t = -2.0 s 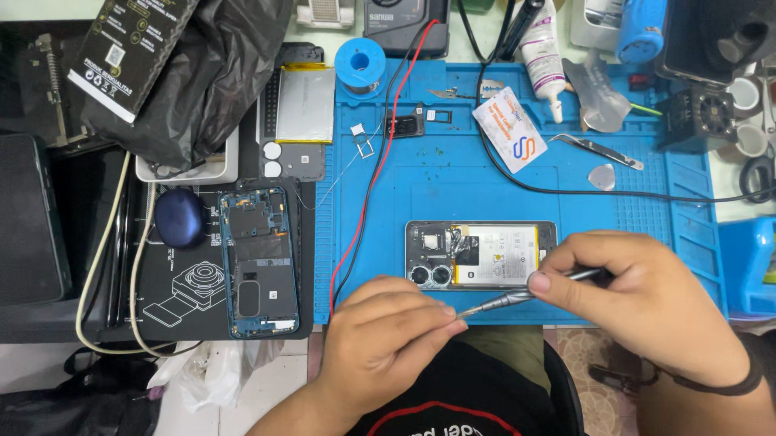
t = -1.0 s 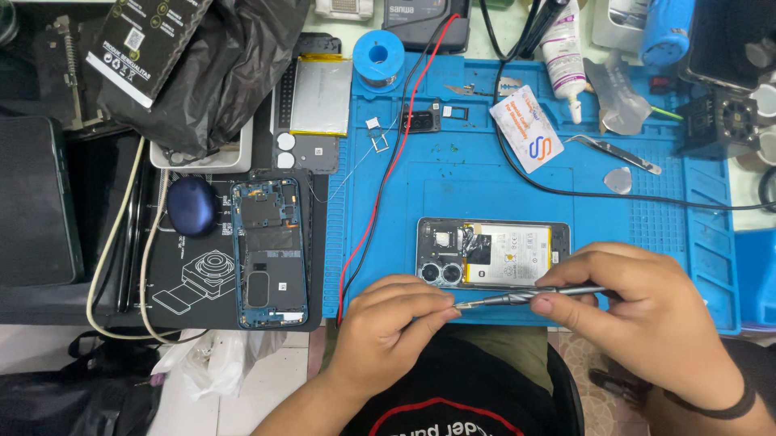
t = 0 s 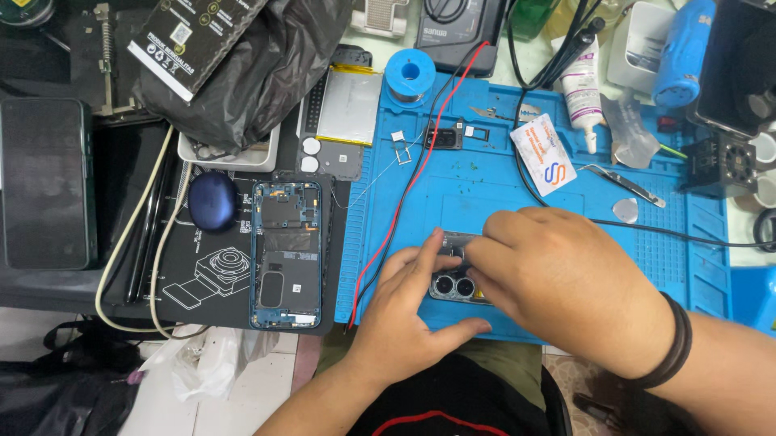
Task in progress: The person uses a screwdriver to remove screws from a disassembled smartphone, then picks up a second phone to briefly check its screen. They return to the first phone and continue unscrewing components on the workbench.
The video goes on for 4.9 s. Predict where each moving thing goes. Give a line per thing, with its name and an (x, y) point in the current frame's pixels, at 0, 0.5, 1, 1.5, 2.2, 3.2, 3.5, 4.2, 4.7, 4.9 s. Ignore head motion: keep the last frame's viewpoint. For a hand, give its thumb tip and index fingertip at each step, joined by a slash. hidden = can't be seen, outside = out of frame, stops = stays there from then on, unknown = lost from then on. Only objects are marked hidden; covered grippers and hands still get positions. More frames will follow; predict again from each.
silver precision screwdriver: (515, 269) (532, 272) (531, 297) (539, 317) (543, 320) (539, 329) (536, 291) (476, 263) hidden hidden
left hand: (483, 332)/(436, 228) (456, 301)/(422, 224) (452, 319)/(410, 225) (463, 338)/(434, 244) (467, 340)/(448, 259) (471, 354)/(410, 257) (480, 350)/(398, 231) (487, 336)/(422, 217) (481, 325)/(416, 216) (472, 308)/(412, 214)
right hand: (479, 282)/(483, 264) (540, 287)/(552, 267) (544, 307)/(550, 288) (553, 325)/(557, 306) (561, 332)/(566, 310) (561, 334)/(557, 317) (554, 306)/(563, 283) (481, 279)/(500, 257) (475, 281)/(479, 259) (477, 285)/(463, 253)

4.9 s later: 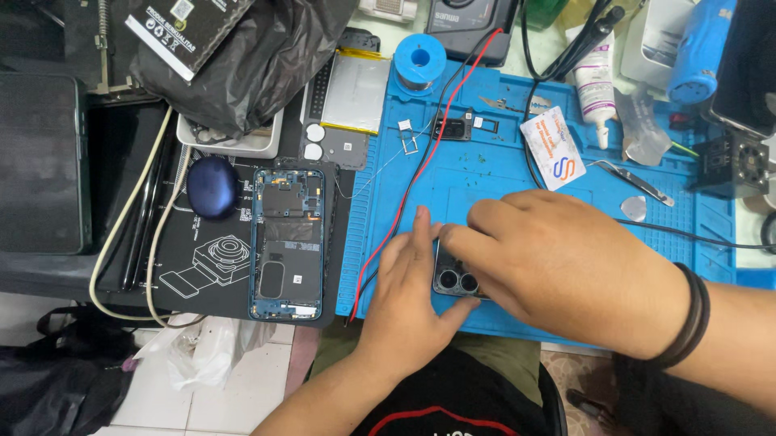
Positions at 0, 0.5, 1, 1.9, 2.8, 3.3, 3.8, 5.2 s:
silver precision screwdriver: hidden hidden hidden (526, 247) (479, 156) (457, 140) (457, 122) (541, 278)
metal SIM tray: (410, 144) (410, 144) (410, 144) (409, 142) (406, 189) stops
small white SIM card: (405, 125) (405, 125) (405, 125) (405, 127) (404, 174) stops
left hand: (474, 303)/(417, 206) (476, 303)/(426, 209) (477, 304)/(421, 211) (459, 200)/(407, 149) (447, 245)/(404, 194) (451, 247)/(414, 201) (451, 250)/(418, 207) (462, 294)/(458, 285)
right hand: (482, 280)/(468, 247) (500, 279)/(490, 251) (495, 286)/(501, 265) (533, 261)/(546, 241) (484, 168)/(494, 152) (464, 149)/(468, 137) (455, 131)/(464, 118) (560, 271)/(550, 281)

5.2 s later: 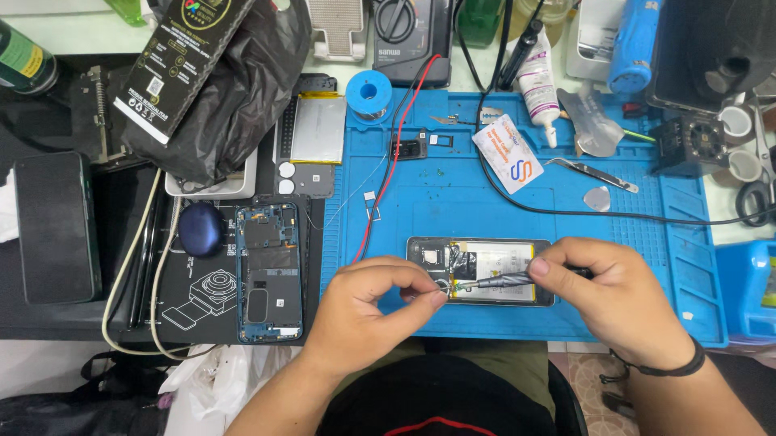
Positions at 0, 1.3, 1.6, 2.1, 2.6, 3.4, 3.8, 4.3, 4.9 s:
silver precision screwdriver: (521, 279) (449, 250) (440, 244) hidden hidden hidden (472, 233) (503, 277) (482, 308)
left hand: (434, 301)/(431, 293) (456, 313)/(379, 231) (456, 308)/(382, 230) (454, 308)/(380, 232) (452, 308)/(375, 232) (452, 309)/(374, 233) (417, 292)/(396, 258) (438, 309)/(434, 296) (418, 332)/(412, 317)
right hand: (538, 269)/(531, 280) (465, 260)/(468, 242) (454, 253)/(462, 238) (435, 259)/(423, 238) (439, 261)/(436, 238) (429, 266)/(426, 244) (453, 257)/(471, 235) (507, 279)/(517, 268) (493, 305)/(490, 300)

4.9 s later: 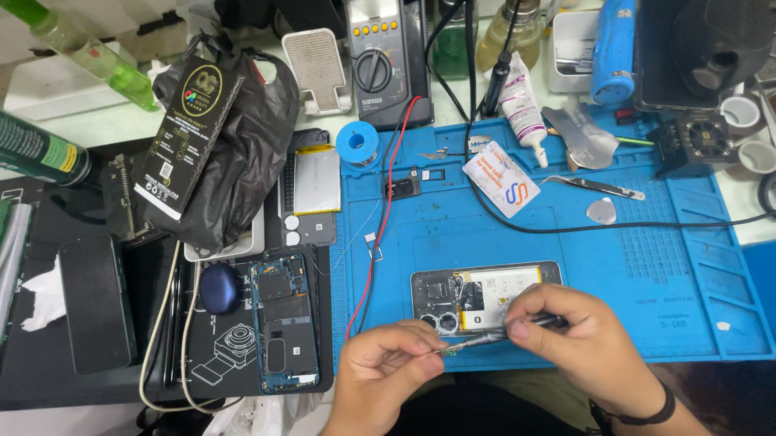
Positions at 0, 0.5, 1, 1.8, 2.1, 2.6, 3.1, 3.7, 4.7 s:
silver precision screwdriver: (503, 333) (539, 350) (465, 262) hidden hidden hidden hidden (508, 293) (537, 330)
left hand: (438, 366)/(429, 352) (467, 394)/(458, 377) (485, 344)/(387, 262) (479, 337)/(390, 262) (477, 339)/(387, 264) (478, 341)/(387, 265) (478, 339)/(387, 264) (443, 333)/(434, 319) (456, 363)/(447, 351)
right hand: (513, 330)/(510, 324) (550, 347)/(550, 339) (477, 276)/(478, 257) (427, 276)/(418, 257) (431, 279)/(409, 253) (439, 274)/(445, 252) (446, 269)/(435, 253) (513, 302)/(520, 283) (553, 331)/(552, 319)

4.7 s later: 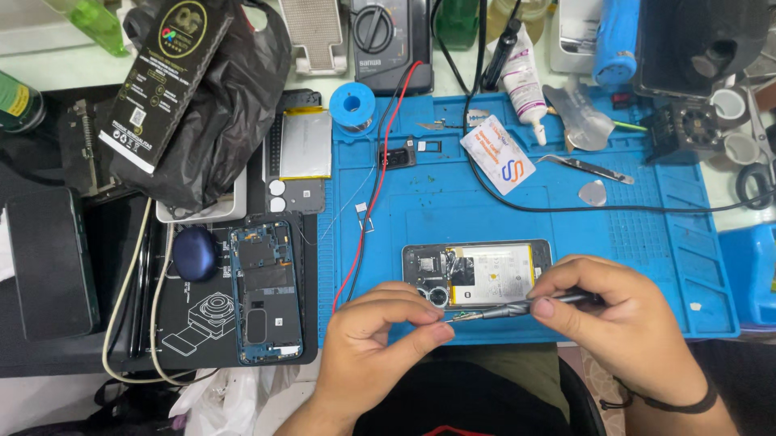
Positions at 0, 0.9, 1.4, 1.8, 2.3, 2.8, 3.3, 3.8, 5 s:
silver precision screwdriver: (521, 308) (509, 295) (446, 298) (436, 296) hidden hidden hidden hidden (525, 289)
left hand: (443, 337)/(435, 324) (462, 338)/(376, 249) (464, 329)/(366, 254) (462, 323)/(362, 253) (453, 314)/(362, 253) (451, 314)/(366, 257) (446, 311)/(362, 259) (446, 312)/(361, 261) (453, 315)/(443, 299)
right hand: (537, 308)/(536, 297) (529, 315)/(538, 294) (470, 313)/(474, 294) (457, 316)/(460, 296) (452, 326)/(431, 306) (453, 324)/(439, 302) (449, 326)/(431, 298) (434, 322)/(419, 294) (533, 303)/(535, 279)

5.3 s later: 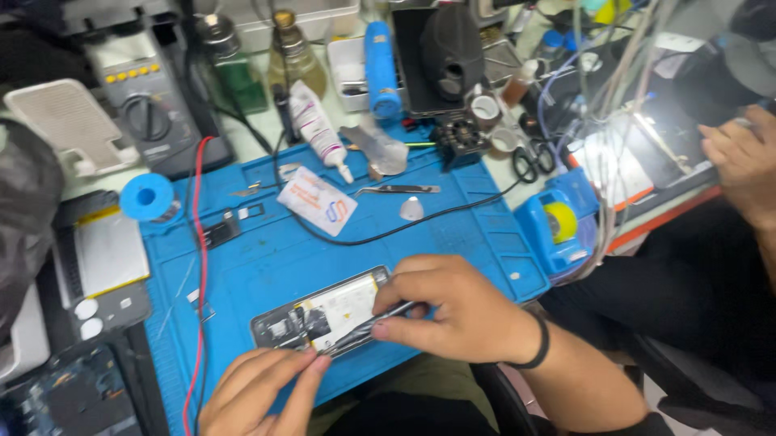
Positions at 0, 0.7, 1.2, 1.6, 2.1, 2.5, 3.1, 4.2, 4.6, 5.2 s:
silver precision screwdriver: (370, 325) (376, 325) (384, 328) (388, 336) (425, 330) (424, 250) (404, 253) stops
left hand: (323, 361)/(309, 348) (302, 369)/(293, 357) (313, 373)/(302, 362) (324, 377)/(312, 370) (369, 387)/(341, 343) (438, 374)/(409, 299) (437, 372)/(411, 297) (431, 372)/(414, 298) stops
right hand: (383, 335)/(383, 315) (390, 330)/(391, 315) (398, 336)/(397, 316) (405, 337)/(404, 322) (441, 326)/(437, 308) (438, 255)/(444, 236) (411, 254)/(419, 233) (414, 254)/(431, 230) (409, 258)/(434, 231) (404, 256)/(424, 235)

